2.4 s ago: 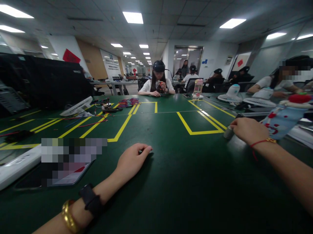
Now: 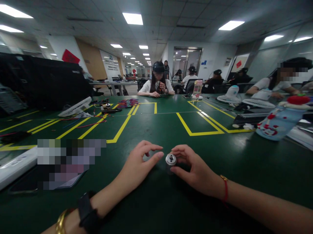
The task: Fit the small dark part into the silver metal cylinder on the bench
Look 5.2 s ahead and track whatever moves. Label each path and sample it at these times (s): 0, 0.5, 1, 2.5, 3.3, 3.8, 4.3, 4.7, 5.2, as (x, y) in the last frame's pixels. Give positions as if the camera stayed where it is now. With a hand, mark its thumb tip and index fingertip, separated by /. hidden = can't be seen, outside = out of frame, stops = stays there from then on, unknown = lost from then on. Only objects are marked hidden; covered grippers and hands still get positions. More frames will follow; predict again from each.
silver metal cylinder: (171, 162) (173, 162) (222, 128) (225, 134) (226, 133) (173, 158) (172, 163) (176, 161) (228, 126)
small dark part: (171, 158) (167, 166) (167, 170) hidden hidden hidden hidden (169, 167) (168, 168)
left hand: (162, 153)/(163, 150) (167, 164)/(167, 165) (148, 146)/(149, 148) (149, 148)/(151, 151) (150, 148)/(151, 151) (150, 149)/(151, 152) (170, 157)/(173, 156) (168, 168)/(170, 167) (152, 149)/(153, 152)
right hand: (174, 170)/(171, 153) (175, 172)/(170, 156) (215, 133)/(219, 126) (228, 124)/(229, 128) (222, 131)/(230, 128) (179, 160)/(176, 149) (172, 176)/(170, 152) (175, 171)/(173, 157) (220, 128)/(225, 126)

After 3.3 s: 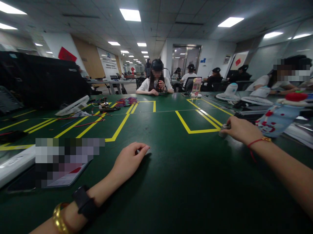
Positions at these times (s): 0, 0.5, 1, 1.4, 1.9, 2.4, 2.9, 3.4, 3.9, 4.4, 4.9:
silver metal cylinder: (224, 131) (171, 155) (170, 161) (174, 158) (226, 123) (225, 131) stops
left hand: (148, 147)/(149, 149) (149, 147)/(149, 150) (168, 154)/(171, 154) (166, 165)/(168, 164) (150, 147)/(151, 150) (151, 148)/(152, 151) stops
right hand: (221, 128)/(228, 126) (177, 158)/(174, 146) (170, 173)/(168, 150) (174, 168)/(171, 155) (218, 126)/(223, 123) (176, 157)/(170, 148) (227, 120)/(227, 123) (227, 121)/(230, 125) (227, 123)/(230, 126) (226, 122)/(231, 125) (222, 129)/(230, 126)

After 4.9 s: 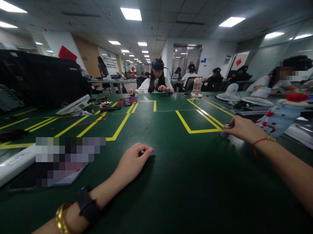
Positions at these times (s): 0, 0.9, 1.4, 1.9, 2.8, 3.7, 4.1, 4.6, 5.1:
silver metal cylinder: (226, 131) (172, 167) (172, 160) (171, 161) (173, 160) (213, 138) (226, 130) stops
small dark part: hidden hidden (172, 155) (170, 159) (167, 165) (166, 168) (166, 168) (166, 168) hidden
left hand: (152, 148)/(153, 152) (153, 148)/(154, 151) (169, 157)/(172, 154) (163, 152)/(165, 151) (165, 167)/(167, 164) (144, 140)/(148, 147) stops
right hand: (223, 129)/(231, 126) (172, 157)/(173, 154) (172, 169)/(172, 153) (173, 169)/(168, 153) (174, 169)/(168, 154) (201, 132)/(204, 121) (186, 144)/(181, 143) (178, 156)/(173, 155) (171, 168)/(168, 166)

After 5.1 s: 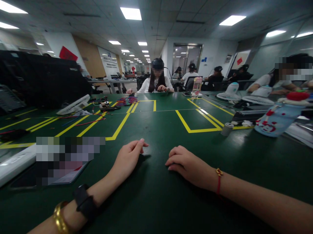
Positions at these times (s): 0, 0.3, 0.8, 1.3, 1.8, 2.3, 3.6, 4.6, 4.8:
silver metal cylinder: (227, 129) (227, 129) (227, 129) (227, 129) (227, 129) (227, 129) (168, 164) (175, 157) (202, 132)
left hand: (144, 141)/(148, 146) (144, 140)/(147, 147) (143, 140)/(148, 147) (144, 140)/(148, 147) (146, 143)/(148, 147) (146, 143)/(149, 147) (149, 144)/(152, 148) (165, 164)/(168, 162) (155, 151)/(158, 150)
right hand: (170, 168)/(167, 165) (197, 132)/(195, 131) (222, 125)/(221, 126) (226, 122)/(227, 125) (229, 121)/(228, 123) (227, 122)/(229, 124) (170, 156)/(170, 153) (175, 162)/(176, 151) (198, 136)/(203, 129)

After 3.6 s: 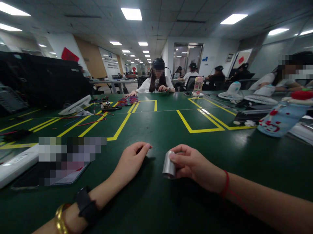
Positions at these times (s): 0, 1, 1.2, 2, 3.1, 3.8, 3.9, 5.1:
silver metal cylinder: (170, 165) (176, 158) (204, 132) (224, 132) (224, 132) (183, 149) (173, 164) (175, 159)
left hand: (150, 144)/(153, 148) (166, 165)/(169, 162) (157, 151)/(159, 150) (151, 145)/(152, 147) (151, 146)/(153, 149) (152, 146)/(153, 149) (152, 146)/(153, 149) (168, 165)/(169, 165)
right hand: (171, 157)/(171, 153) (177, 163)/(177, 151) (200, 136)/(205, 129) (193, 141)/(190, 141) (224, 123)/(227, 125) (186, 142)/(181, 138) (175, 151)/(170, 152) (175, 169)/(172, 155)

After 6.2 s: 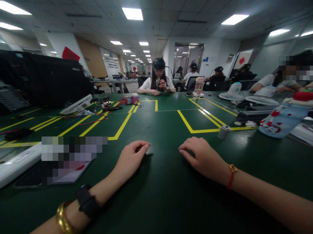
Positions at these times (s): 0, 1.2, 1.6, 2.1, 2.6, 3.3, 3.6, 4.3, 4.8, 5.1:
silver metal cylinder: (224, 132) (224, 132) (224, 132) (224, 132) (193, 137) (172, 159) (174, 159) (217, 130) (216, 133) (216, 133)
left hand: (149, 144)/(151, 145) (149, 145)/(151, 147) (149, 146)/(152, 147) (149, 146)/(152, 147) (150, 146)/(152, 147) (171, 150)/(174, 151) (167, 158)/(169, 158) (149, 145)/(151, 144) (154, 150)/(156, 151) (153, 151)/(155, 153)
right hand: (184, 151)/(182, 152) (224, 124)/(229, 126) (227, 125)/(226, 125) (224, 125)/(228, 126) (196, 138)/(194, 129) (173, 169)/(169, 148) (176, 167)/(173, 153) (211, 133)/(214, 127) (175, 169)/(162, 167) (199, 141)/(190, 139)

